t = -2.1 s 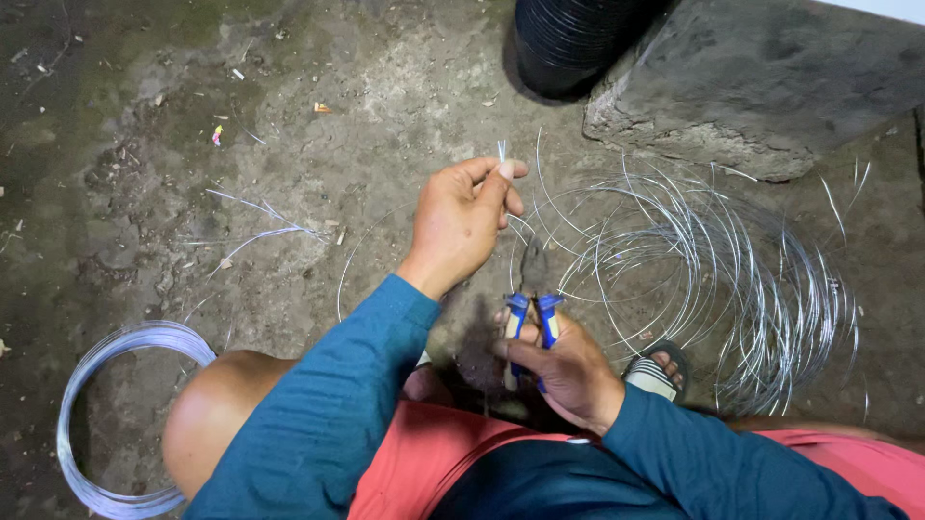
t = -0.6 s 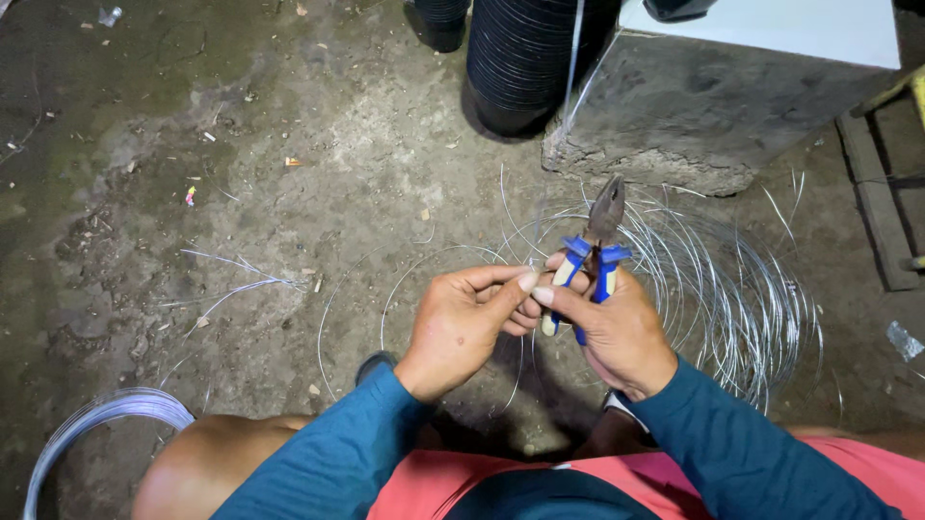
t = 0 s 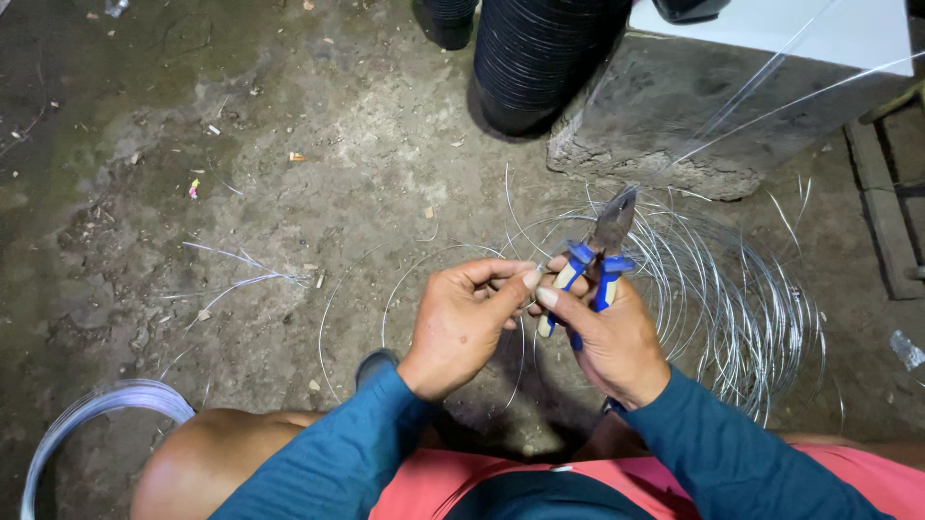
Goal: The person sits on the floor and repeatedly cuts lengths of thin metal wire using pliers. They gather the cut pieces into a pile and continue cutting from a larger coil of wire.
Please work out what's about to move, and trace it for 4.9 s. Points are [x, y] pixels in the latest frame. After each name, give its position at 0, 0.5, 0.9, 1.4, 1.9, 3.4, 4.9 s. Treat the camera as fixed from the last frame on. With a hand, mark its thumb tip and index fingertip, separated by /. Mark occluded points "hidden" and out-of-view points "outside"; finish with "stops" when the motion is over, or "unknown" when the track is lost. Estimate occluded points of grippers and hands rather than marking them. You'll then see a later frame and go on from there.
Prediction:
blue and cream handled pliers: [597, 259] [582, 298] [564, 308] [564, 311] [563, 309] [577, 302] [574, 311]
bundle of thin silver wires: [643, 188] [627, 198] [636, 212] [628, 209] [635, 188] [641, 183] [573, 174]
left hand: [529, 279]/[537, 274] [505, 269]/[502, 258] [509, 280]/[506, 265] [510, 280]/[506, 269] [509, 273]/[514, 273] [526, 275]/[508, 254] [518, 276]/[527, 273]
right hand: [552, 292]/[552, 264] [566, 323]/[584, 336] [552, 333]/[569, 329] [555, 333]/[567, 326] [553, 337]/[561, 332] [566, 321]/[573, 309] [561, 328]/[565, 311]

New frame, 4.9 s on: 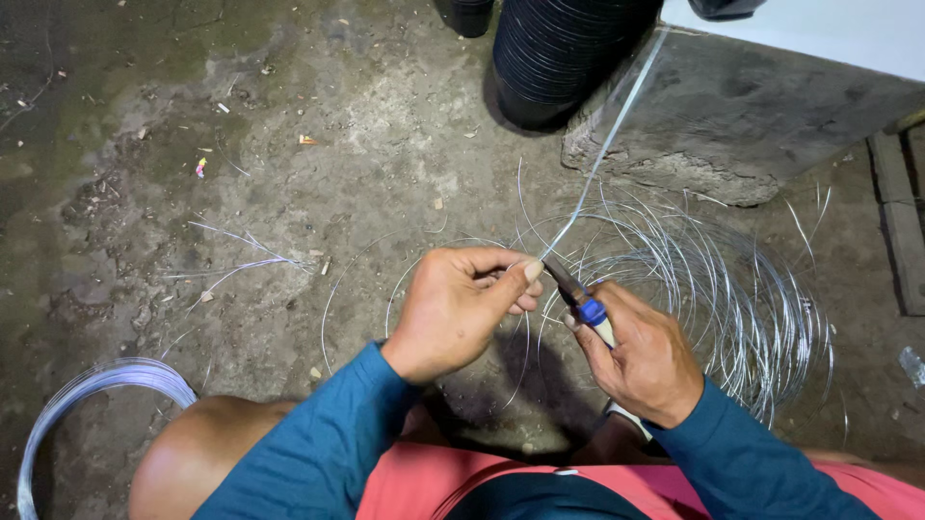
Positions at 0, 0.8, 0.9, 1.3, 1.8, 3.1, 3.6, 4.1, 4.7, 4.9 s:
blue and cream handled pliers: [587, 308] [591, 310] [594, 316] [600, 299] [589, 304] [582, 309] [587, 312] [589, 309] [556, 387] [565, 418]
bundle of thin silver wires: [596, 166] [596, 224] [598, 228] [598, 229] [597, 218] [602, 210] [604, 212] [640, 204] [666, 167] [674, 187]
left hand: [534, 269]/[541, 267] [528, 276]/[547, 286] [534, 282]/[554, 292] [561, 298]/[540, 247] [521, 287]/[534, 245] [537, 272]/[538, 262] [539, 271]/[536, 268] [539, 271]/[539, 265] [531, 259]/[543, 250] [531, 262]/[542, 265]
right hand: [573, 325]/[577, 307] [573, 329]/[580, 307] [579, 330]/[586, 309] [584, 314]/[591, 300] [576, 327]/[577, 295] [568, 333]/[566, 307] [568, 327]/[582, 322] [573, 323]/[585, 317] [585, 410]/[583, 408] [576, 432]/[572, 426]

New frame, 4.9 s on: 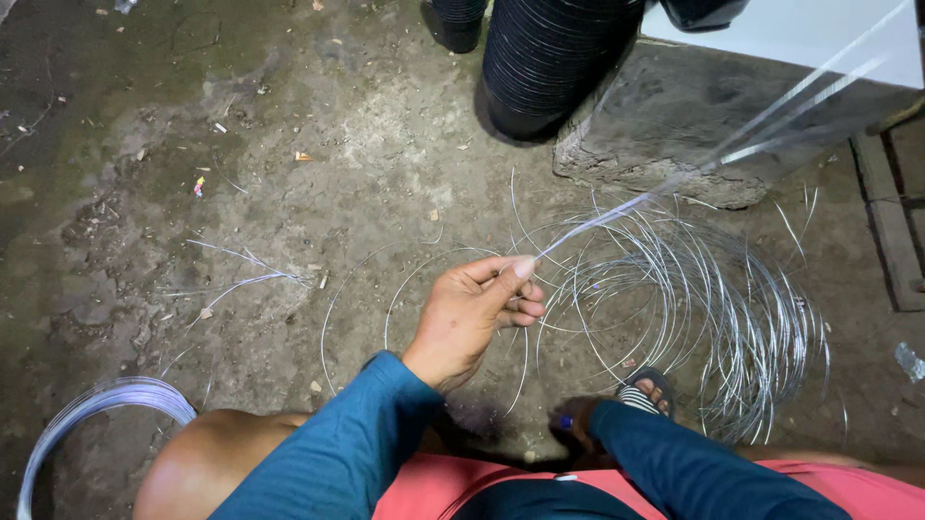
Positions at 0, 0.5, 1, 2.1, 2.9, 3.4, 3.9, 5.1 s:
blue and cream handled pliers: [564, 423] [593, 400] stops
bundle of thin silver wires: [658, 194] [702, 251] [665, 244] [226, 213] [229, 290] stops
bundle of thin silver wires: hidden hidden hidden hidden hidden [622, 257] [631, 269] [415, 257]
left hand: [525, 269]/[536, 271] [537, 300]/[548, 296] [500, 302]/[506, 299] [284, 254]/[276, 255] [463, 330]/[452, 305] [492, 341]/[487, 318] [524, 319]/[520, 293] [284, 129]/[302, 132]
right hand: [575, 437]/[572, 431] [572, 286]/[555, 283] [691, 219]/[673, 230] [554, 342]/[562, 342] [610, 307]/[602, 294] [638, 285]/[644, 274] [636, 303]/[644, 306] [644, 329]/[637, 311]

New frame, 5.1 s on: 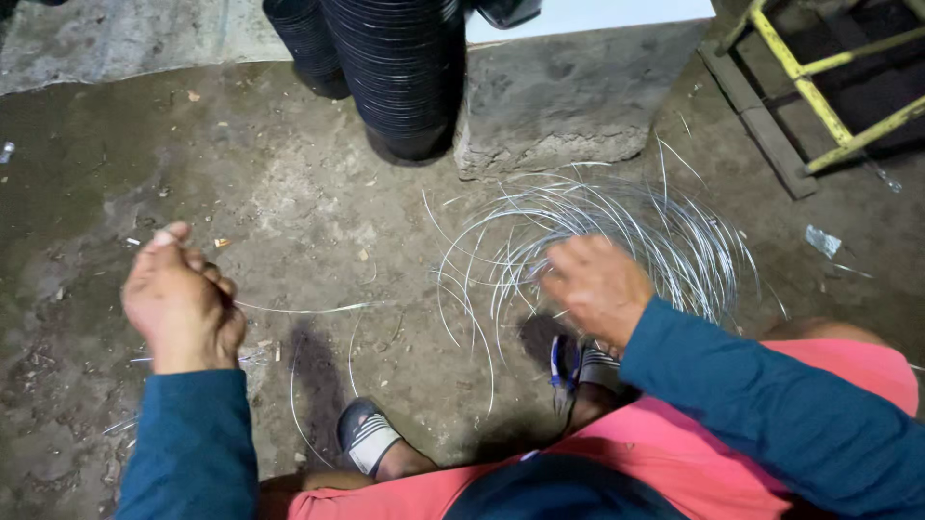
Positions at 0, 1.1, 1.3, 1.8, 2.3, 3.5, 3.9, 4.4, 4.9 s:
bundle of thin silver wires: [340, 308] [445, 428] [466, 366] [472, 279] [461, 286] [387, 305] [392, 302] [433, 262] [462, 306]
left hand: [165, 238]/[184, 235] [417, 265]/[432, 259] [425, 268]/[432, 265] [463, 290]/[470, 285] [450, 276]/[458, 276] [209, 260]/[225, 272] [214, 263]/[230, 275] [434, 294]/[421, 286] [479, 306]/[477, 298]
right hand: [561, 298]/[549, 284] [460, 389]/[457, 385] [464, 348]/[454, 328] [485, 281]/[477, 269] [477, 290]/[472, 257] [521, 300]/[522, 288] [528, 296]/[530, 285] [510, 281]/[510, 286] [495, 311]/[499, 314]

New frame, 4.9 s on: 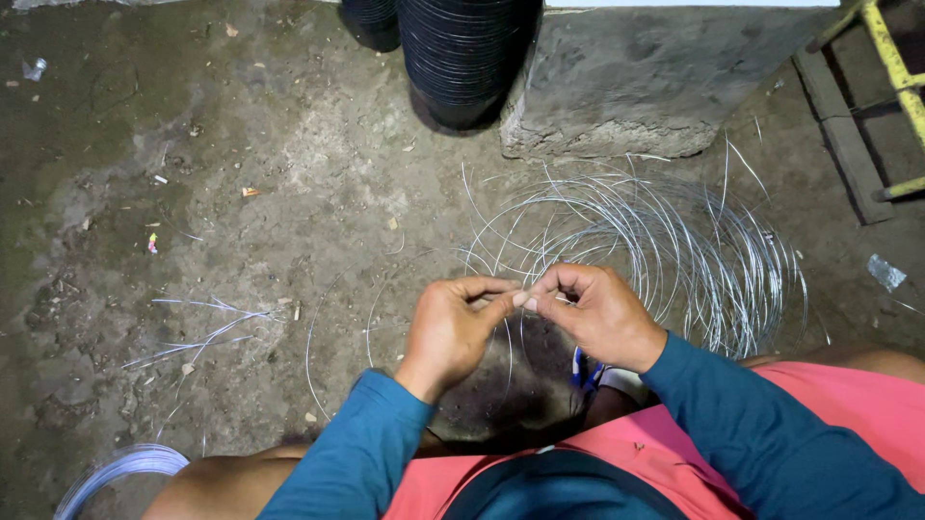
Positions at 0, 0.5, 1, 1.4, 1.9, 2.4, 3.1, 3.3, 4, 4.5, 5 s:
bundle of thin silver wires: [499, 293] [505, 300] [520, 305] [517, 315] [526, 316] [498, 258] [530, 318] [530, 319] [523, 328] [533, 301] [655, 229]
left hand: [519, 297]/[516, 287] [513, 294]/[511, 290] [520, 302]/[519, 304] [523, 314]/[517, 333] [522, 320]/[518, 316] [523, 326]/[522, 334] [527, 321]/[521, 324] [527, 324]/[520, 326] [522, 334]/[531, 325] [512, 307]/[519, 291] [354, 288]/[368, 269]
right hand: [533, 303]/[535, 307] [540, 300]/[534, 308] [536, 306]/[534, 312] [541, 334]/[539, 324] [547, 313]/[539, 324] [546, 323]/[547, 320] [550, 320]/[543, 326] [545, 324]/[539, 332] [537, 345]/[538, 332] [559, 301]/[570, 312] [771, 201]/[762, 205]

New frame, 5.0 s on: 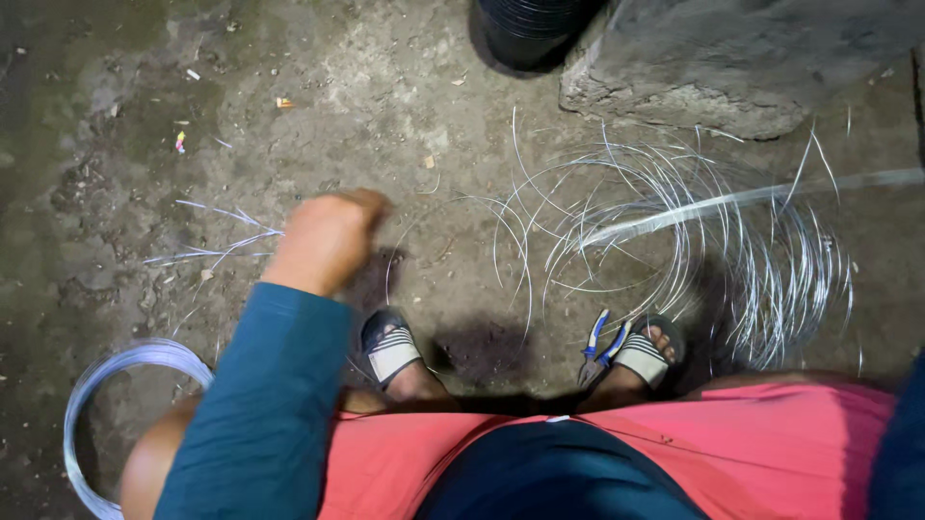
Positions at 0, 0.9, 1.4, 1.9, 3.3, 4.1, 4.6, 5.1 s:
bundle of thin silver wires: [737, 199] [504, 250] [358, 222] [380, 179] [407, 151] [419, 115] [400, 113] [373, 111]
single curved silver wire: [477, 199] [477, 199] [477, 199] [477, 199] hidden outside [461, 203] [425, 215]
left hand: [380, 220]/[398, 201] [483, 261]/[487, 247] [316, 187]/[321, 190] [359, 186]/[378, 190] [386, 151]/[399, 159] [412, 122]/[433, 117] [390, 119]/[416, 108] [363, 115]/[388, 104]
right hand: [897, 184]/[884, 188] [521, 261]/[531, 252] [525, 360]/[509, 351] [518, 359]/[504, 349] outside [735, 136]/[735, 85] [608, 311]/[583, 280] [591, 332]/[574, 309]

